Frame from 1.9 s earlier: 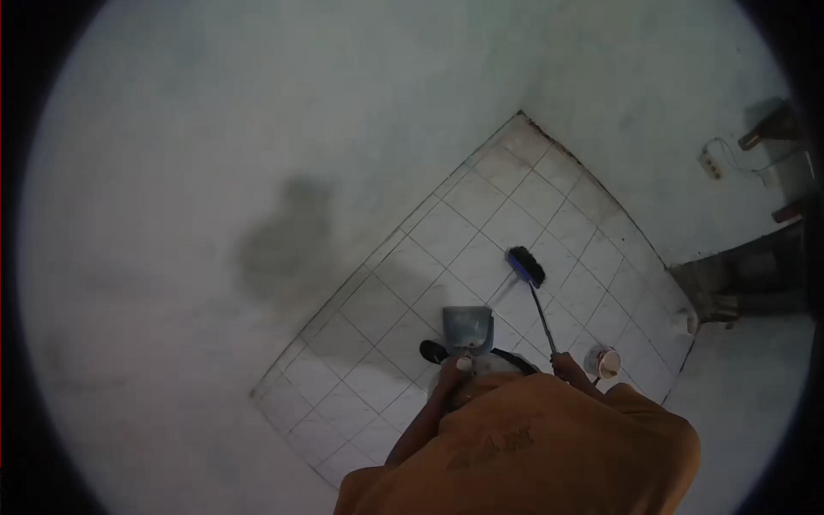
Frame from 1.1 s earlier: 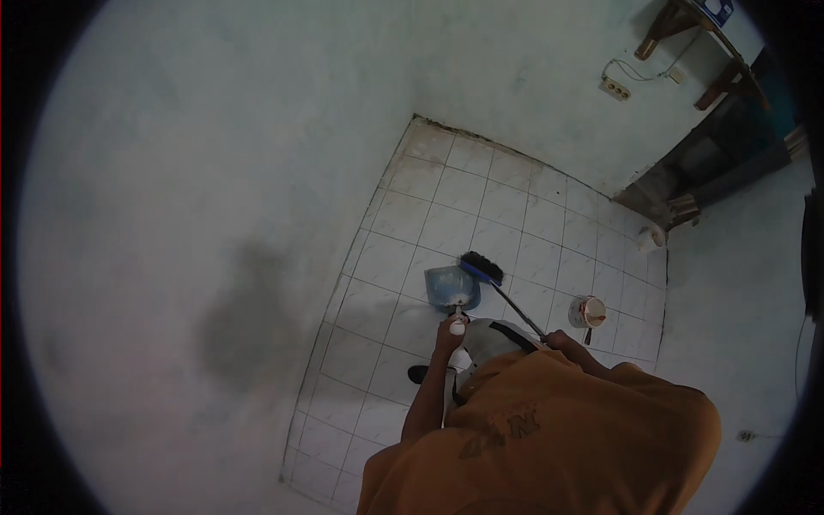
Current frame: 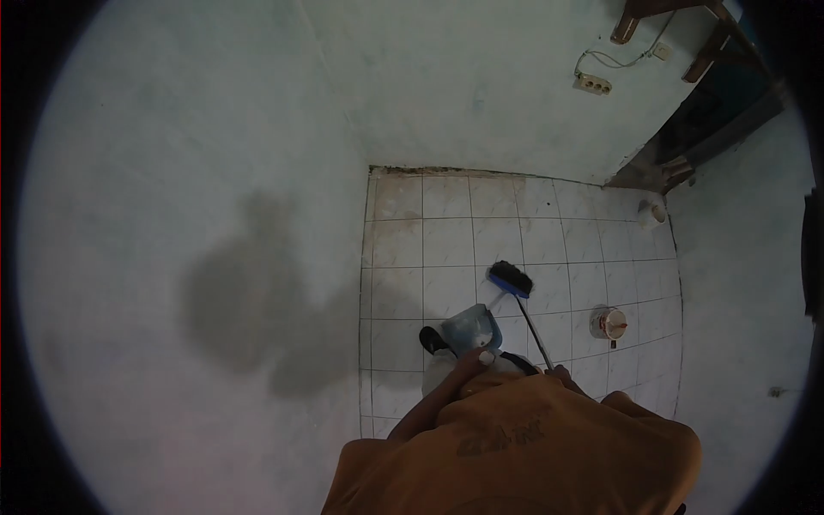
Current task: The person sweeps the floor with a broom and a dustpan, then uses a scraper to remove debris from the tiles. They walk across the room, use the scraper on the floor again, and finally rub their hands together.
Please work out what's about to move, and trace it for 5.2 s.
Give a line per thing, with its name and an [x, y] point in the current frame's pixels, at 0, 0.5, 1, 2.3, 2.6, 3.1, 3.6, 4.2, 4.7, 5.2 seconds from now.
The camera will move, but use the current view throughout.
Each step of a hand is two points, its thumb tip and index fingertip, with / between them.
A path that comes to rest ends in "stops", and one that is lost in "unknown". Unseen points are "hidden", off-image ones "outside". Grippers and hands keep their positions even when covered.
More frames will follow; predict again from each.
blue broom with black bristles: [510, 279] [505, 268] [536, 204] [516, 179] [503, 147] [514, 168] [521, 150] [523, 185] [532, 160] [528, 180]
blue long-handled dustpan: [471, 331] [462, 292] [480, 274] [514, 260] [524, 251] [521, 254] [523, 257] [521, 260] [525, 260] [518, 263]
left hand: [495, 361]/[494, 354] [488, 340]/[487, 331] [489, 305]/[485, 303] [517, 294]/[513, 294] [532, 294]/[528, 294] [527, 298]/[523, 296] [527, 294]/[524, 293] [528, 295]/[524, 296] [533, 298]/[530, 297] [525, 298]/[521, 298]
right hand: [542, 371]/[553, 374] [540, 368]/[549, 375] [559, 310]/[560, 319] [560, 232]/[558, 231] [533, 195]/[534, 197] [558, 223]/[562, 233] [552, 205]/[553, 205] [566, 251]/[566, 249] [558, 205]/[556, 205] [563, 245]/[565, 239]

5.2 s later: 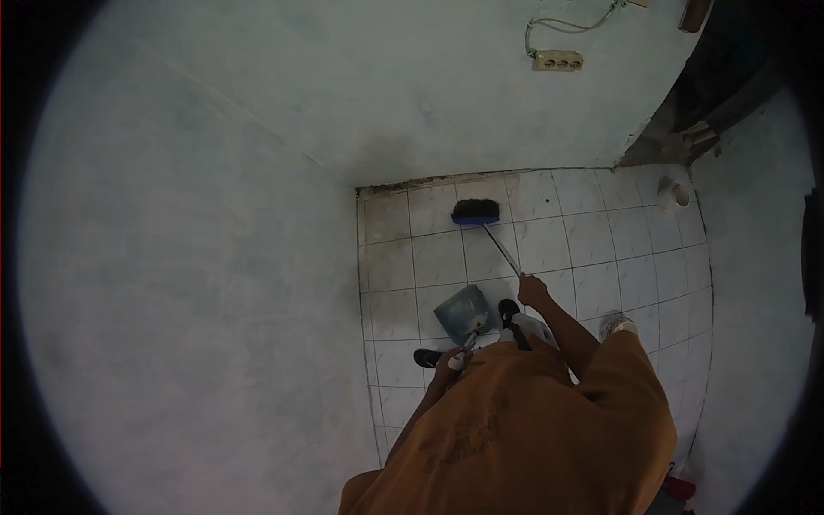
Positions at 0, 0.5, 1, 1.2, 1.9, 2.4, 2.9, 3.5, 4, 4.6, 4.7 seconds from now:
blue broom with black bristles: [475, 214] [486, 193] [492, 208] [483, 230] [496, 198] [482, 234] [470, 197] [491, 187] [500, 197] [505, 181] [504, 180]
right hand: [521, 290]/[526, 278] [549, 282]/[553, 267] [516, 283]/[520, 277] [515, 308]/[518, 300] [523, 258]/[527, 250] [516, 313]/[519, 304] [540, 262]/[543, 264] [529, 255]/[532, 258] [531, 279]/[523, 287] [506, 238]/[502, 248] [510, 245]/[506, 253]

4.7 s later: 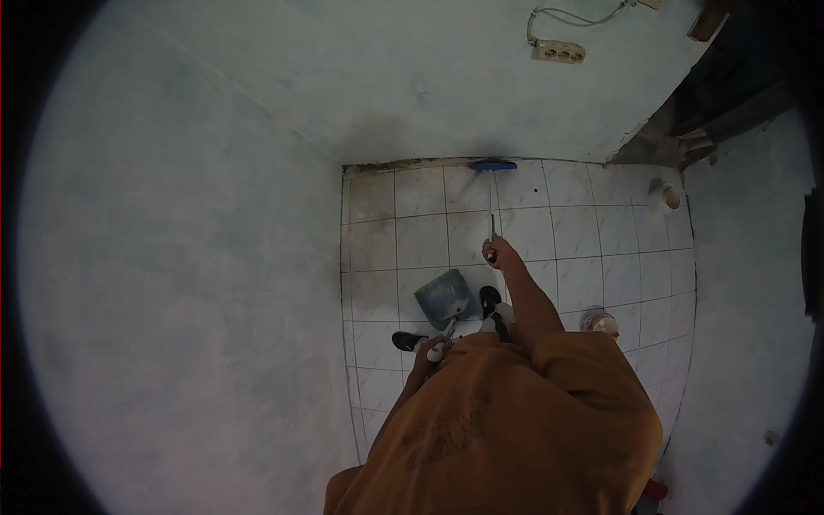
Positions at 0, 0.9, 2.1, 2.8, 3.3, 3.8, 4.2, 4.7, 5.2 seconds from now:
blue broom with black bristles: [493, 166] [477, 167] [479, 166] [486, 195] [487, 179] [494, 194] [496, 196] [513, 179] [485, 224]
right hand: [495, 232]/[490, 240] [479, 228]/[474, 237] [482, 220]/[480, 228] [514, 265]/[513, 275] [509, 244]/[508, 255] [529, 277]/[525, 286] [536, 282]/[529, 294] [553, 269]/[561, 272] [524, 295]/[527, 291]

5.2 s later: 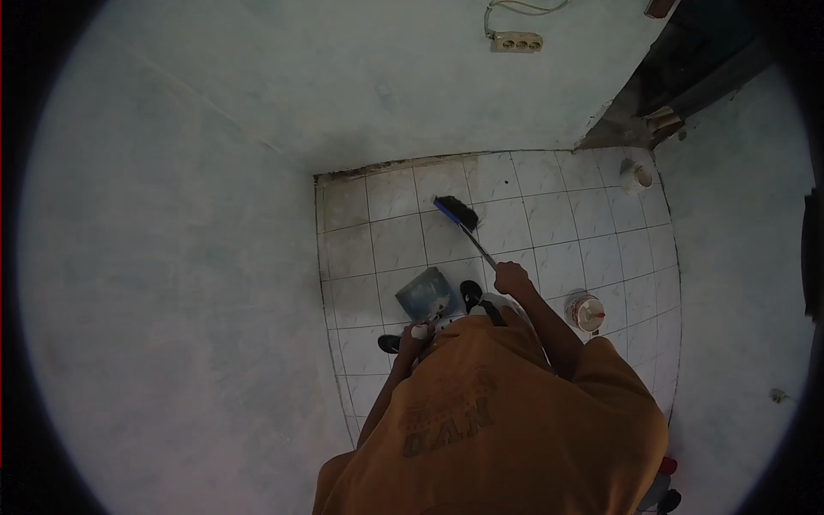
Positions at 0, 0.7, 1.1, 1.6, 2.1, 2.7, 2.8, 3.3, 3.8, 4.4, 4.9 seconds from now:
blue broom with black bristles: [456, 214] [452, 187] [419, 225] [368, 247] [294, 212] [361, 232] [366, 233] [377, 227] [407, 228] [403, 254] [403, 235]
blue long-handled dustpan: [426, 296] [419, 297] [416, 297] [411, 298] [384, 302] [390, 301] [398, 301] [406, 299] [422, 293] [407, 318] [398, 334]
left hand: [431, 328]/[433, 325] [428, 334]/[425, 332] [427, 328]/[425, 329] [426, 328]/[423, 327] [412, 353]/[410, 348] [399, 336]/[400, 335] [402, 333]/[401, 332] [403, 327]/[404, 328] [431, 322]/[427, 320] [427, 347]/[423, 346] [417, 360]/[415, 364]
right hand: [502, 280]/[504, 276] [478, 233]/[479, 232] [467, 286]/[471, 283] [460, 280]/[464, 278] [341, 251]/[343, 257] [452, 282]/[449, 288] [455, 287]/[452, 294] [442, 282]/[445, 290] [497, 291]/[497, 297] [512, 320]/[512, 320] [496, 305]/[498, 296]

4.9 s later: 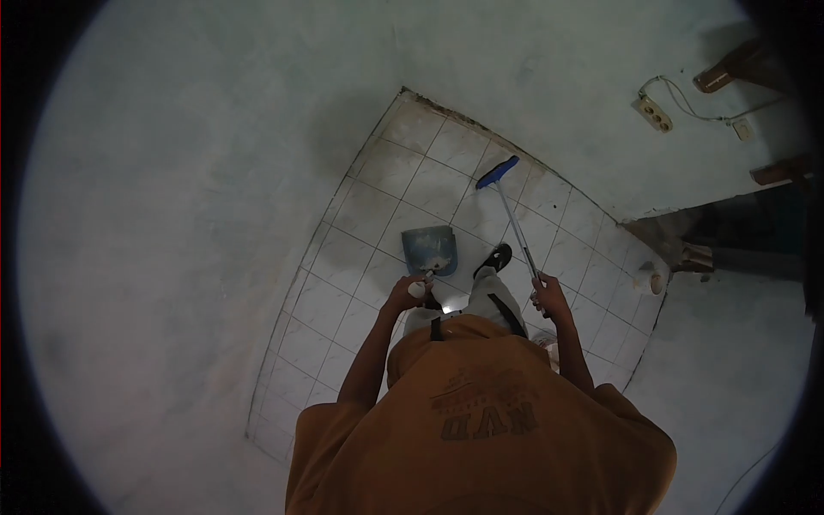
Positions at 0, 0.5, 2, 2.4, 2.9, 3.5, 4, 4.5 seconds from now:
blue broom with black bristles: [497, 173] [487, 179] [469, 187] [461, 205] [458, 246] [481, 204] [455, 205] [422, 264]
right hand: [534, 280]/[535, 275] [537, 273]/[538, 272] [539, 303]/[541, 294] [540, 308]/[541, 297] [542, 325]/[541, 315] [513, 270]/[518, 269] [491, 248]/[492, 246] [546, 285]/[533, 276]

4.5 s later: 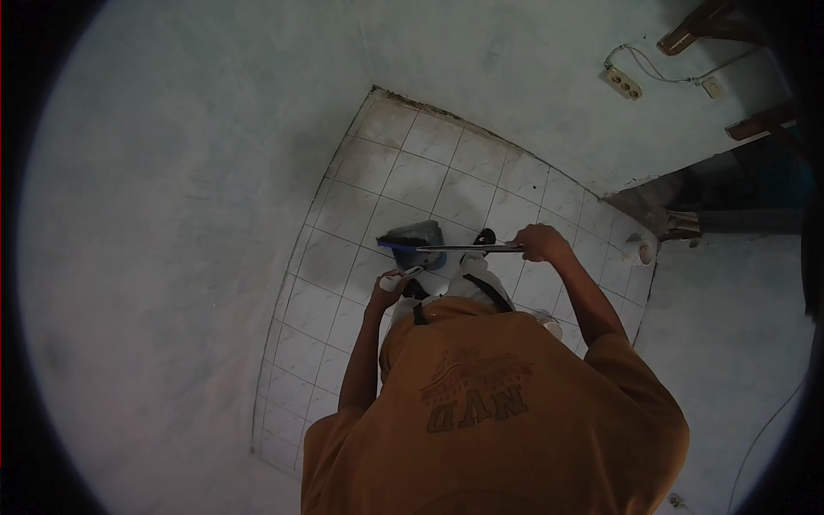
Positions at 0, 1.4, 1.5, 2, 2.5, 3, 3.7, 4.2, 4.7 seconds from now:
blue broom with black bristles: [403, 246] [403, 229] [420, 211] [547, 184] [515, 175] [410, 188] [397, 233] [384, 198] [380, 180]
blue long-handled dustpan: [418, 246] [436, 242] [433, 242] [444, 240] [448, 237] [434, 240] [418, 248] stops
left hand: [408, 277]/[406, 280] [416, 284]/[413, 286] [413, 283]/[410, 286] [424, 268]/[422, 271] [433, 270]/[430, 275] [423, 273]/[422, 277] [409, 284]/[409, 286] stops
right hand: [530, 254]/[516, 247] [530, 300]/[520, 283] [534, 312]/[528, 294] [550, 270]/[555, 266] [531, 251]/[532, 251] [480, 256]/[474, 251] [496, 267]/[489, 261] [504, 253]/[498, 234] [460, 237]/[459, 227]

